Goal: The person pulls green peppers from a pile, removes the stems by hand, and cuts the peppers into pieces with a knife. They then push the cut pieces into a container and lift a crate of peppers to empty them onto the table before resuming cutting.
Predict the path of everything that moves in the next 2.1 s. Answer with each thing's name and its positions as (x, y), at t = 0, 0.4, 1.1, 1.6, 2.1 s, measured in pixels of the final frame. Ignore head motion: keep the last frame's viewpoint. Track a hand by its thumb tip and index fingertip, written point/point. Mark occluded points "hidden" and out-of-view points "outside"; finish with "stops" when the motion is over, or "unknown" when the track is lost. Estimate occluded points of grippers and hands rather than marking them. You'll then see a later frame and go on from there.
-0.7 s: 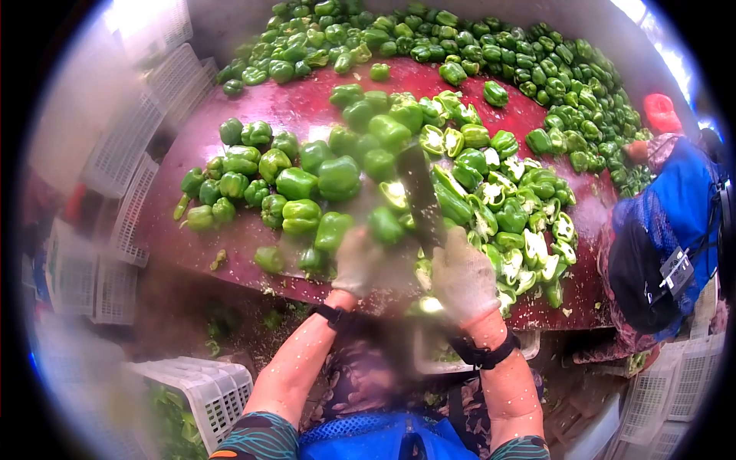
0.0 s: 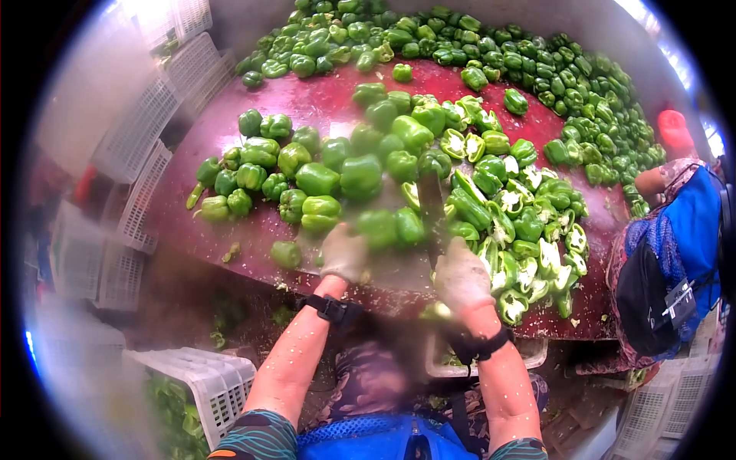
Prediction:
dark-bladed knife: (431, 214) (389, 234) (409, 227) (410, 227) (426, 228)
green bell pepper: (409, 225) (411, 226) (442, 225) (442, 225) hidden
green bell pepper: (377, 228) (374, 231) (398, 231) stops
large green bell pepper: (361, 177) (361, 177) (364, 170) (361, 177) (362, 235)
left hand: (363, 235)/(352, 229) (368, 236)/(356, 232) (376, 188)/(357, 165) (365, 172)/(350, 159) (365, 237)/(347, 222)
right hand: (443, 261)/(453, 249) (402, 266)/(407, 257) (430, 266)/(431, 264) (431, 267)/(431, 265) (436, 276)/(451, 270)

